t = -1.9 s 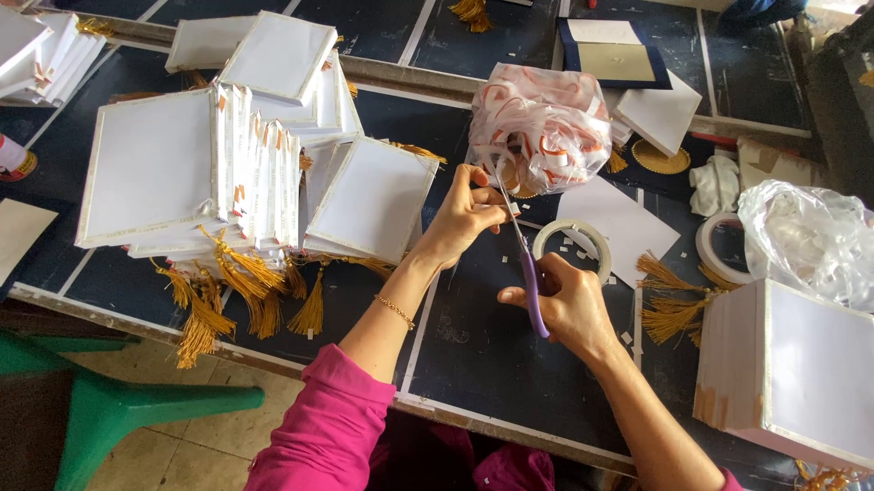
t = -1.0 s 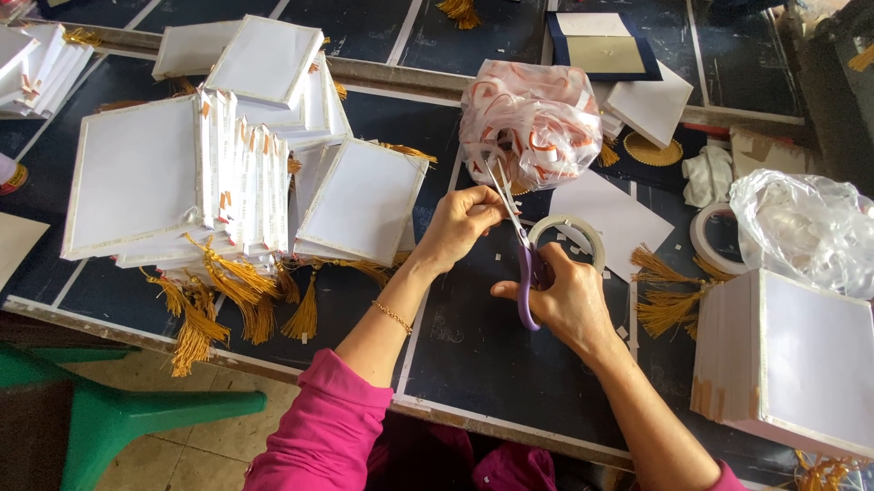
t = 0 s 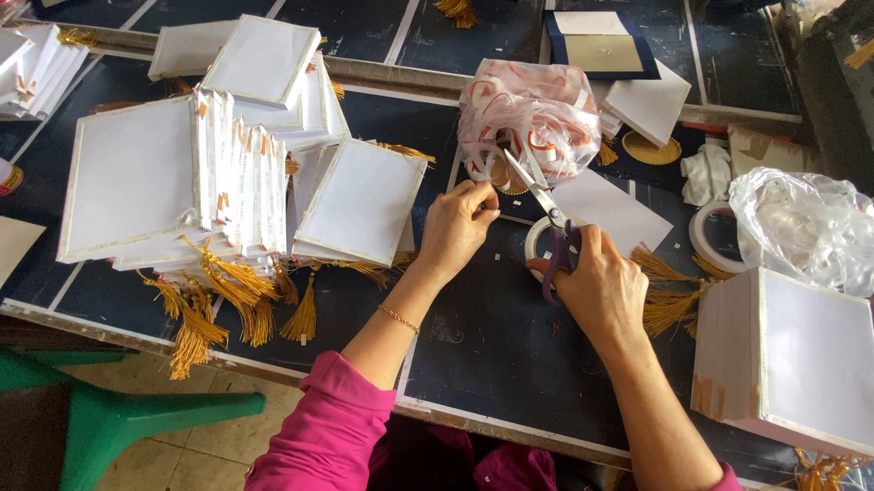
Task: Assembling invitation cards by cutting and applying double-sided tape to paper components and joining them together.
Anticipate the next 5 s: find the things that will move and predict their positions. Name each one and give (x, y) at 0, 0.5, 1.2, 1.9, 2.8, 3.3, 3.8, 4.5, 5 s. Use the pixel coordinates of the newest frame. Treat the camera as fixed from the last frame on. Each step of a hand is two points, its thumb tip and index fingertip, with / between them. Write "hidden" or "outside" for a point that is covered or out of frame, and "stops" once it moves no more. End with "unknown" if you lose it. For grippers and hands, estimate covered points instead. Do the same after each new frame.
purple-handled scissors: (557, 221) (558, 222) (543, 229) (636, 271) (636, 262) stops
white booklet with gold tassel: (817, 360) (817, 360) (817, 360) (817, 360) (817, 360) (809, 359) (808, 362) (843, 355) outside
left hand: (497, 214)/(492, 212) (483, 212)/(476, 214) (515, 202)/(513, 205) (496, 198)/(491, 193) (518, 231)/(525, 219) (524, 234)/(533, 219) (542, 239)/(548, 233) (753, 367)/(767, 374) (858, 353)/outside
right hand: (548, 263)/(580, 240) (556, 268)/(580, 240) (547, 268)/(575, 234) (599, 300)/(664, 275) (782, 379)/outside (788, 379)/outside (740, 365)/(781, 386) outside/(856, 365) outside

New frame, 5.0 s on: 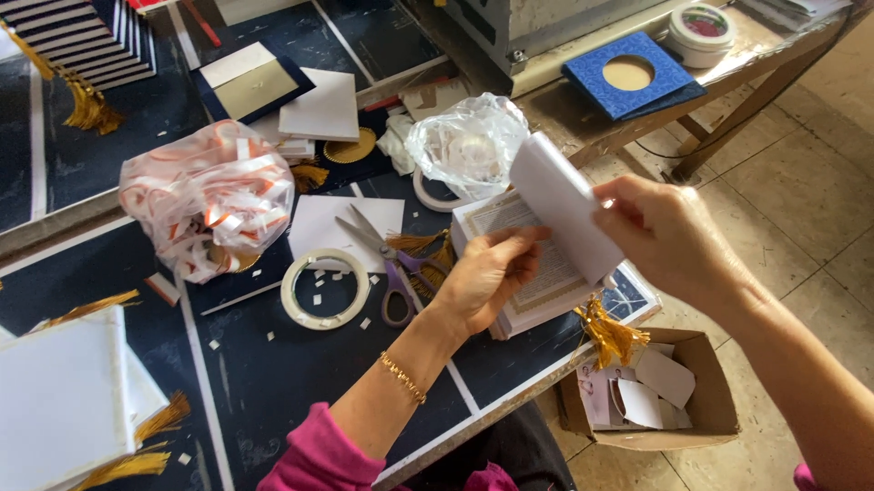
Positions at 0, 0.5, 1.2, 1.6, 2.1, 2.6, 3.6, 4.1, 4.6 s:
white booklet with gold tassel: (563, 218) (543, 237) (530, 247) (542, 238) (552, 238) (537, 240) (523, 241) (529, 251) (529, 250)
left hand: (531, 234)/(547, 233) (520, 245)/(521, 244) (494, 271)/(475, 277) (443, 221)/(451, 215) (463, 198)/(472, 221) (456, 206)/(449, 193) (519, 322)/(517, 303) (527, 335)/(522, 292) (532, 331)/(529, 292)
right hand: (600, 215)/(591, 207) (557, 291)/(542, 278) (530, 211)/(554, 196) (570, 176)/(574, 178) (585, 181)/(587, 180) (559, 183)/(557, 178) (511, 336)/(539, 307) (610, 318)/(602, 296) (597, 312)/(607, 288)

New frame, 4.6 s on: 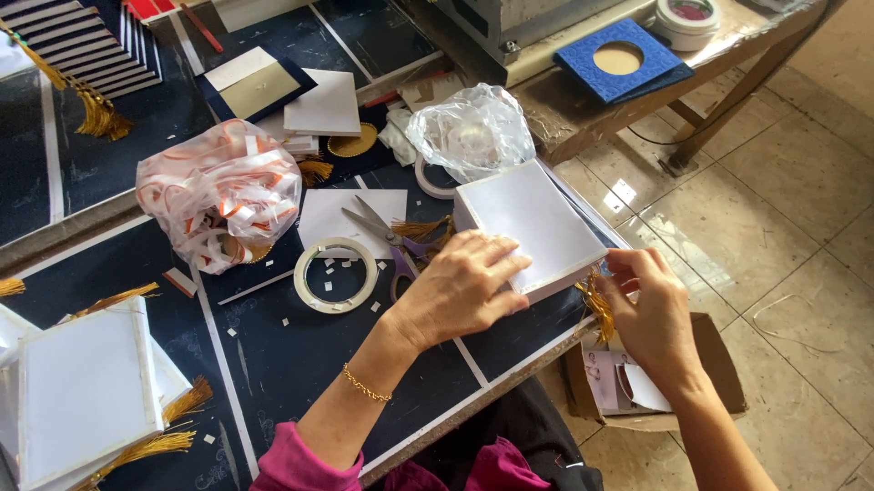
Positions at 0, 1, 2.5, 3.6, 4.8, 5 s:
white booklet with gold tassel: (530, 225) (524, 216) (522, 221) (526, 223) (486, 236) (486, 234)
left hand: (536, 297)/(531, 263) (540, 290)/(523, 249) (515, 315)/(528, 296) (520, 307)/(526, 292) (471, 224)/(435, 189) (467, 225)/(430, 191)
right hand: (597, 281)/(606, 258) (548, 272)/(533, 255) (535, 279)/(528, 268) (576, 258)/(576, 238) (567, 246)/(574, 209) (567, 235)/(575, 212)

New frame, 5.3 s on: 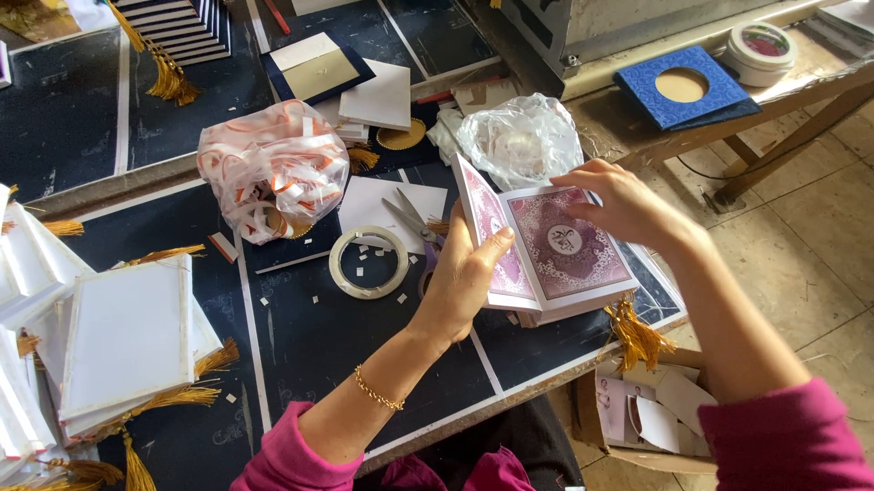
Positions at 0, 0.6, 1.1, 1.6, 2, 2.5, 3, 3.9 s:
white booklet with gold tassel: (530, 245) (532, 245) (529, 245) (531, 246) (534, 245) (533, 253) (475, 268) (353, 317)
left hand: (511, 232)/(476, 191) (509, 234)/(476, 192) (512, 233)/(476, 189) (513, 233)/(477, 187) (511, 231)/(478, 189) (513, 222)/(477, 194) (470, 268)/(447, 212) (308, 308)/(318, 286)
right hand: (569, 214)/(552, 186) (560, 213)/(562, 192) (552, 208)/(558, 191) (559, 183)/(569, 175) (582, 223)/(586, 219) (571, 175)/(534, 221) (514, 255)/(504, 255) (461, 351)/(445, 335)

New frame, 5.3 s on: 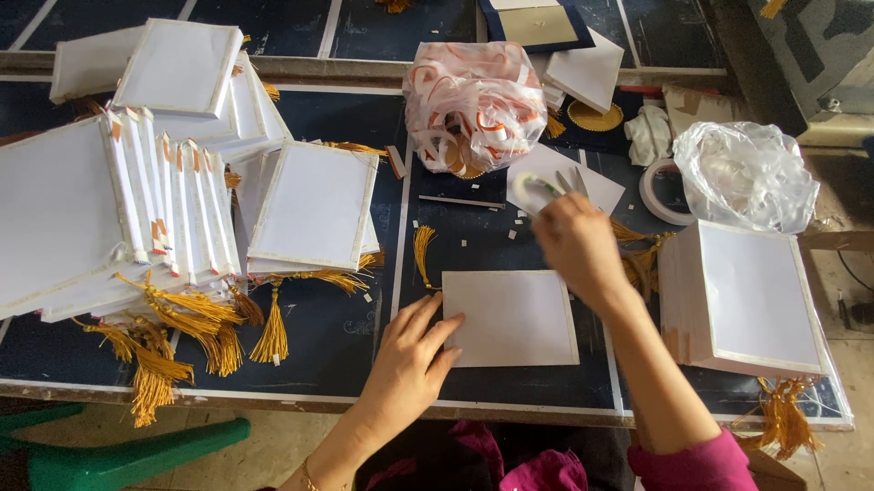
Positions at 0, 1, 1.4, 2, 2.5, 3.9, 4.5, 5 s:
roll of double-sided tape: (538, 195) (544, 184) (552, 201) (534, 388) (522, 423) (638, 418) (636, 419) (621, 446)
left hand: (456, 350)/(461, 318) (517, 188)/(520, 186) (522, 186)/(532, 192) (500, 315)/(496, 305) (450, 351)/(464, 329) (467, 366)/(470, 330) (526, 357)/(539, 324) (561, 361)/(582, 289)
right hand: (542, 221)/(546, 220) (575, 216)/(557, 200) (559, 233)/(563, 219) (531, 323)/(539, 345) (486, 367)/(488, 387) (586, 358)/(578, 357) (584, 354)/(580, 355) (590, 374)/(600, 379)

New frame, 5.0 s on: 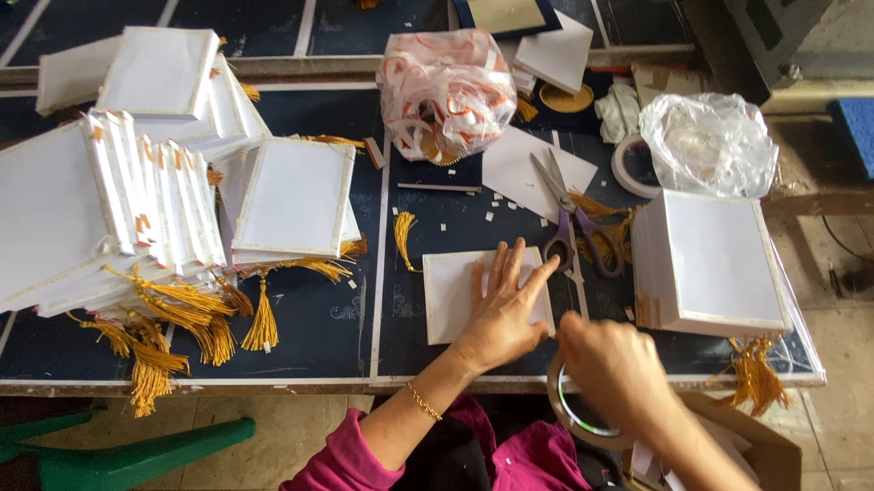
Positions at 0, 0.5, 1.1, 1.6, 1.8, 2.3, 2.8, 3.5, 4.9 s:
roll of double-sided tape: (595, 404) (624, 406) (653, 412) (557, 378) (510, 363) (476, 359) (526, 355) (605, 352) (643, 149)
white booklet with gold tassel: (486, 295) (481, 300) (546, 307) (488, 276) (482, 269) (484, 267) (485, 265) (487, 267) (468, 306)
left hand: (540, 331)/(557, 260) (492, 322)/(479, 250) (506, 287)/(510, 281) (474, 240)/(511, 227) (457, 240)/(483, 230) (434, 296)/(448, 267) (437, 308)/(452, 264) (437, 306)/(452, 268) (480, 258)/(476, 260)
right hand: (568, 341)/(578, 345) (606, 359)/(622, 379) (649, 363)/(654, 385) (521, 334)/(532, 350) (477, 315)/(480, 333) (447, 304)/(450, 319) (479, 302)/(499, 309) (557, 302)/(578, 318) (581, 194)/(593, 137)

